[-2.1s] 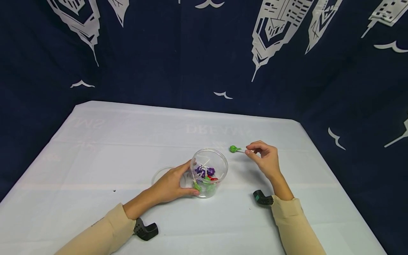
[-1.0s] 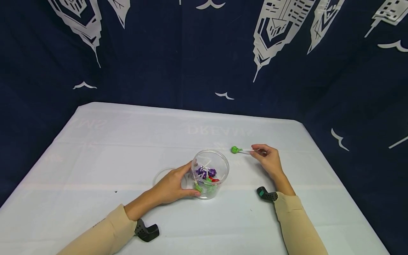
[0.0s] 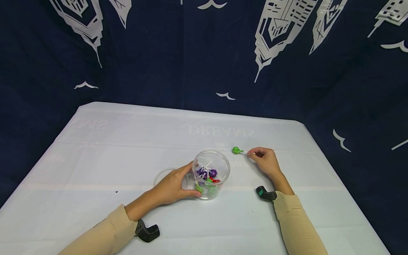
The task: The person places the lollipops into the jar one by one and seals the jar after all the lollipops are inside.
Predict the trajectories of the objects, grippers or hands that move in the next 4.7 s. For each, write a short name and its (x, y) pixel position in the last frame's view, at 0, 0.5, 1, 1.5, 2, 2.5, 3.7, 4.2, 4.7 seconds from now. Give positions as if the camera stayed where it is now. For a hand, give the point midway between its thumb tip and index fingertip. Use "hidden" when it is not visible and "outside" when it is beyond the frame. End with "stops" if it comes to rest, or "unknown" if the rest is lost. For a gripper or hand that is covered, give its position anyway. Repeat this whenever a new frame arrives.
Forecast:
green lollipop: (237, 151) (237, 152) (237, 149) (234, 147) (230, 146) (225, 150) (215, 177) stops
right hand: (253, 154) (254, 153) (254, 151) (252, 148) (250, 147) (246, 150) (234, 157) (237, 158) (240, 160)

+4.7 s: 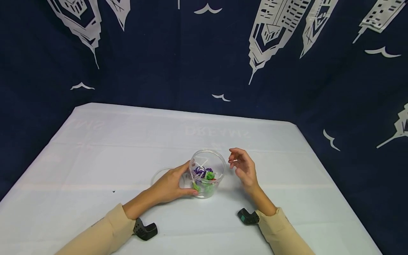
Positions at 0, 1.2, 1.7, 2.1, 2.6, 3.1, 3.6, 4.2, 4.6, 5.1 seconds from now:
clear round plastic jar lid: (168, 181) (168, 181) (168, 181) (168, 181) (166, 181) (166, 165) (184, 162) (206, 164) stops
left hand: (200, 176) (200, 175) (184, 176) (170, 185) (169, 179) (167, 165) (186, 163) (208, 167) stops
right hand: (235, 158) (214, 175) stops

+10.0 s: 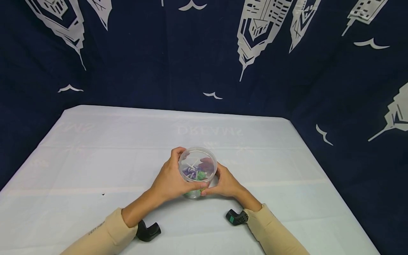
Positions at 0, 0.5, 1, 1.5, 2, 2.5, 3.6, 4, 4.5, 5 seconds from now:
left hand: (201, 167) (201, 166) (201, 166) (201, 166) (199, 165) (200, 165) (192, 161) stops

